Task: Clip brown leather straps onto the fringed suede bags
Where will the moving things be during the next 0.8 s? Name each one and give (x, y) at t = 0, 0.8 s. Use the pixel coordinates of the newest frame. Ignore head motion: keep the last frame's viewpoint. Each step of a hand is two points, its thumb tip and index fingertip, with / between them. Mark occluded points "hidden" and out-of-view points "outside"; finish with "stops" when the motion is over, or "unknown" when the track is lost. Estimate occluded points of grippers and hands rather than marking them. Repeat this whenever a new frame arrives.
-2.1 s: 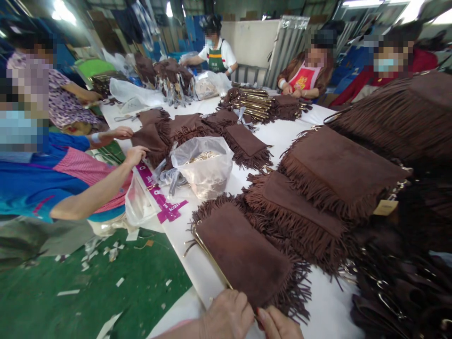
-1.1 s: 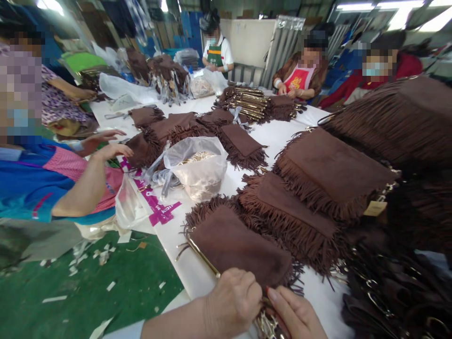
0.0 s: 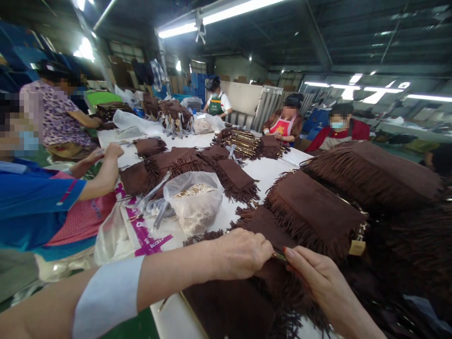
brown fringed suede bag: (237, 287) (254, 301)
left hand: (260, 259)/(262, 259) (257, 276)/(251, 270)

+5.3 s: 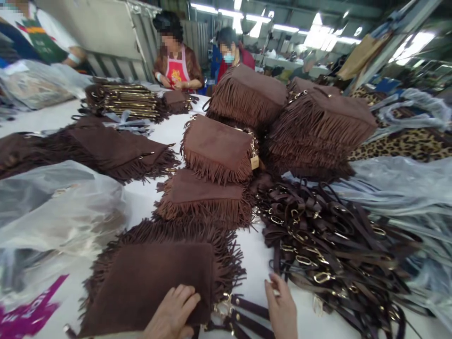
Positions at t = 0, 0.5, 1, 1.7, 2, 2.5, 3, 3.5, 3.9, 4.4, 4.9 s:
brown leather strap with gold clasp: hidden (246, 279) (230, 306) outside outside (247, 330) (251, 328) (252, 331) (252, 329) (249, 321) (248, 322)
brown leather strap with gold clasp: hidden (257, 273) (257, 265) (241, 248) stops
left hand: (180, 321)/(197, 298) (219, 288)/(218, 303) (242, 299)/(239, 292) (212, 318)/outside outside (209, 322)/(207, 294) (204, 337)/(214, 299) (206, 311)/(209, 298) (203, 298)/(206, 302) stops
right hand: (265, 279)/(266, 277) (244, 294)/(243, 292) (249, 296)/(245, 287) outside/(212, 313) outside/(205, 331) (235, 320)/(227, 311) (229, 314)/(223, 310) (228, 314)/(222, 307) (220, 303)/(217, 297) (215, 297)/(213, 287) (213, 297)/(211, 288)

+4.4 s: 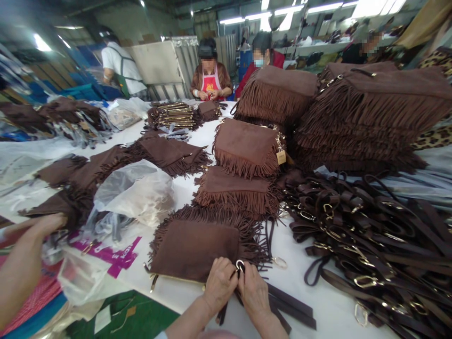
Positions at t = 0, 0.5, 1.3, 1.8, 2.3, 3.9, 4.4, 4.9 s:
left hand: (231, 271)/(235, 276) (231, 270)/(234, 275) (204, 283)/(209, 261) (170, 267)/(186, 258) (169, 269)/(185, 256) outside outside (153, 267)/(154, 276)
right hand: (243, 272)/(242, 265) (242, 272)/(240, 266) (251, 285)/(246, 280) (247, 284)/(246, 288) unknown

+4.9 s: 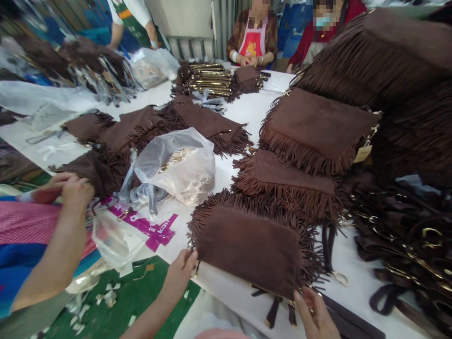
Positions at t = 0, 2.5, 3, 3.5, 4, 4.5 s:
brown fringed suede bag: hidden (309, 227) (280, 257) (292, 251) (238, 237) (252, 240)
brown leather strap with gold clasp: (328, 247) (328, 247) (328, 247) (328, 247) (329, 249) (342, 297)
left hand: (198, 253)/(197, 262) (286, 247)/(281, 243) (268, 223)/(263, 211) (307, 229)/(295, 231) (232, 262)/(255, 259) (346, 312)/(333, 289)
right hand: (298, 296)/(301, 292) (353, 239)/(327, 232) unknown

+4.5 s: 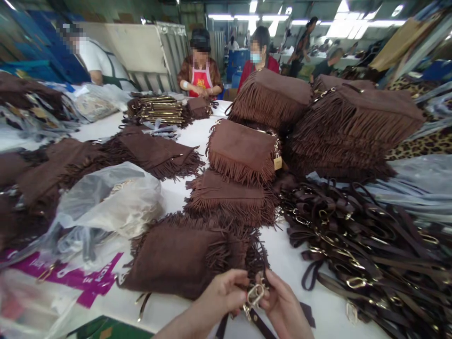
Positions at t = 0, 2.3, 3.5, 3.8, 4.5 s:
brown fringed suede bag: (180, 259) (173, 265) (177, 259) stops
brown leather strap with gold clasp: (260, 287) hidden (241, 311) (240, 310) (244, 322)
left hand: (248, 299)/(250, 282) (214, 256)/(215, 237) (212, 273)/(216, 274) (211, 272)/(216, 274) (214, 277)/(216, 272)

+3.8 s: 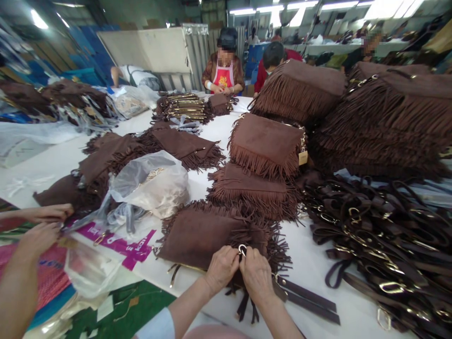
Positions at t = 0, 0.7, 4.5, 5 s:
brown fringed suede bag: (206, 238) (205, 239) (195, 239) (183, 243)
brown leather strap with gold clasp: (265, 290) (270, 300) hidden hidden
left hand: (235, 254)/(239, 257) (238, 259)/(239, 255) (194, 208)/(204, 207) (195, 209)/(203, 201)
right hand: (248, 255)/(245, 257) (249, 266)/(246, 267) unknown

